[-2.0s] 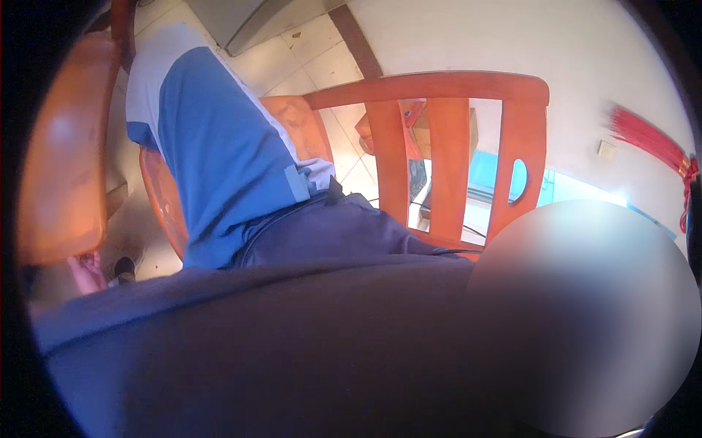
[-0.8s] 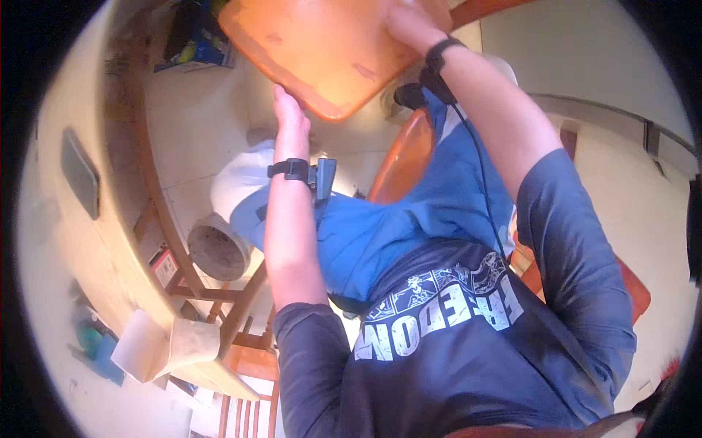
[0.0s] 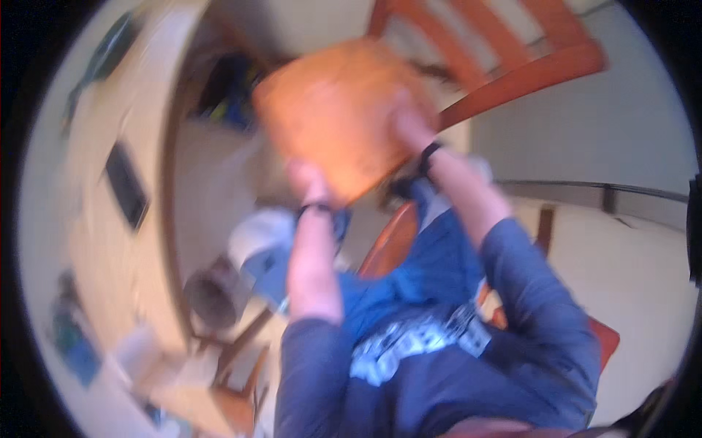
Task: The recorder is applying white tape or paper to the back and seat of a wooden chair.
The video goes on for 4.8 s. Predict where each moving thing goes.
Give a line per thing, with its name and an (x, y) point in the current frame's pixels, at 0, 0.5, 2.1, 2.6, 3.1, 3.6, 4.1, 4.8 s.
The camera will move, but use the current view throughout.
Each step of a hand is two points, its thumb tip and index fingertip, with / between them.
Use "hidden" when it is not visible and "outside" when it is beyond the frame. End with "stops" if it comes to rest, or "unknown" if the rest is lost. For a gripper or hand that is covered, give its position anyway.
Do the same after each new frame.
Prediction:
small pale piece of paper: hidden hidden hidden hidden hidden (426, 103) (422, 127) hidden
left hand: (294, 167)/(307, 163) (306, 169)/(314, 169) (313, 169)/(315, 172) (315, 167)/(318, 170) (319, 166)/(326, 167) (319, 165)/(322, 169) (319, 167)/(320, 169) (322, 164)/(326, 163)
right hand: (383, 117)/(380, 112) (414, 114)/(413, 107) unknown

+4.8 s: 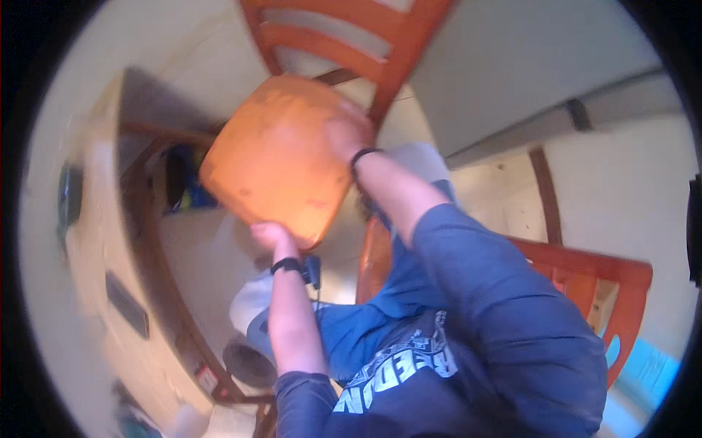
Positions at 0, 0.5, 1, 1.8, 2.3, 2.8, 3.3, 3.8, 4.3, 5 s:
left hand: (253, 223)/(262, 218) (254, 226)/(264, 228) (256, 226)/(267, 228) stops
right hand: (334, 122)/(339, 108) (279, 179)/(279, 179) (319, 106)/(321, 109) (283, 127)/(285, 127) (268, 137)/(270, 135) (260, 120)/(261, 121) (268, 132)/(273, 130) (266, 125)/(271, 123) (266, 119)/(271, 117) (262, 116)/(266, 116)

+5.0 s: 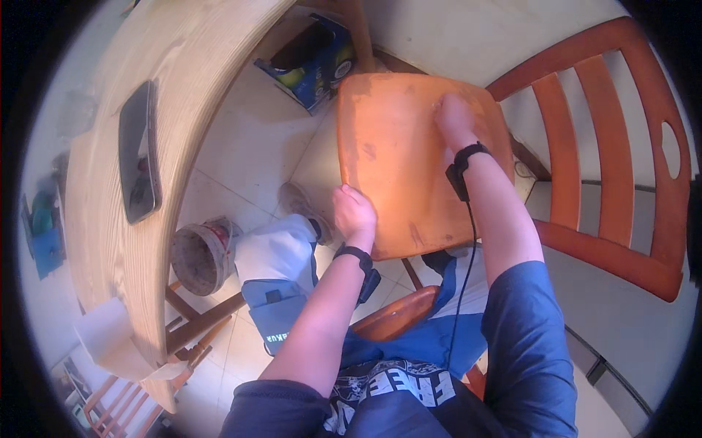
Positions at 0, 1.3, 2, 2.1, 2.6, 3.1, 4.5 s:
small pale piece of paper: (439, 105) hidden hidden hidden (454, 112) hidden (380, 146)
right hand: (442, 105)/(443, 107) (439, 122)/(445, 121) (405, 115)/(411, 113) (368, 130)/(375, 125) (456, 108)/(459, 108) (400, 119)/(401, 121) (377, 148)/(385, 141)

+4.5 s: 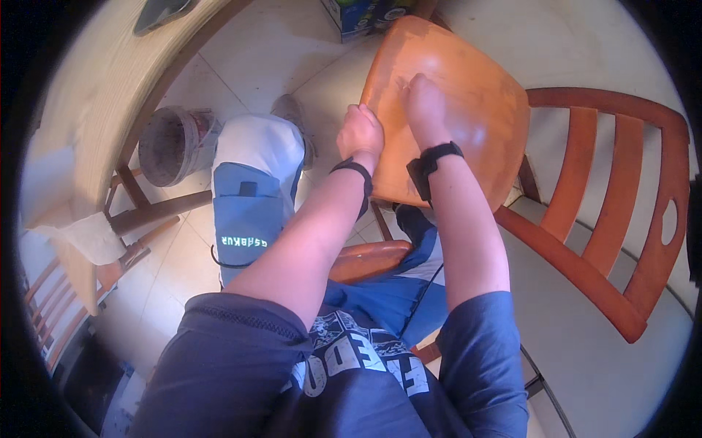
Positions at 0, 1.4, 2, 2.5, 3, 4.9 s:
right hand: (404, 90)/(414, 87) (410, 117)/(414, 111) unknown

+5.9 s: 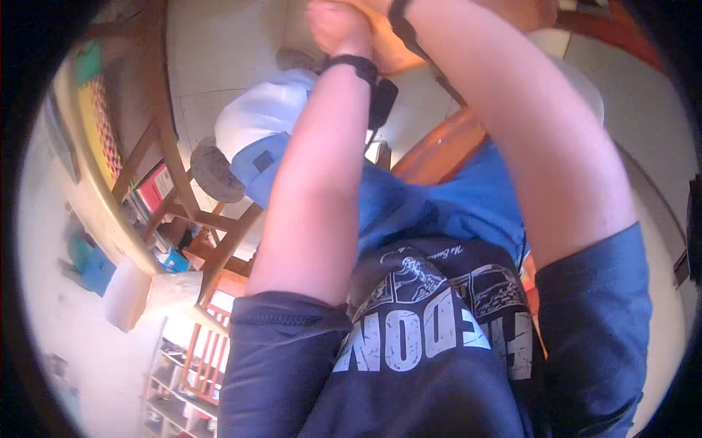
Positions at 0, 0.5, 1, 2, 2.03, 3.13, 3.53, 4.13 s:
left hand: outside/(324, 8) (309, 3)/(324, 13) (312, 2)/(325, 12) (324, 5)/(337, 14) (325, 6)/(337, 15) (314, 7)/(327, 17) stops

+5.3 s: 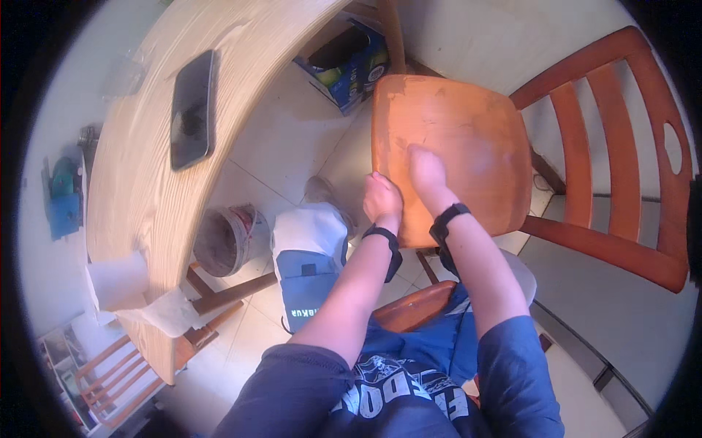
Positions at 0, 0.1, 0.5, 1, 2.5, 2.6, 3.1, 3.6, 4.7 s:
right hand: (412, 156)/(413, 157) (414, 168)/(414, 167) (409, 127)/(410, 125) (397, 115)/(398, 115) (411, 185)/(417, 179) (411, 185)/(418, 181) (404, 123)/(408, 120) (411, 144)/(411, 142) (427, 162)/(433, 160)

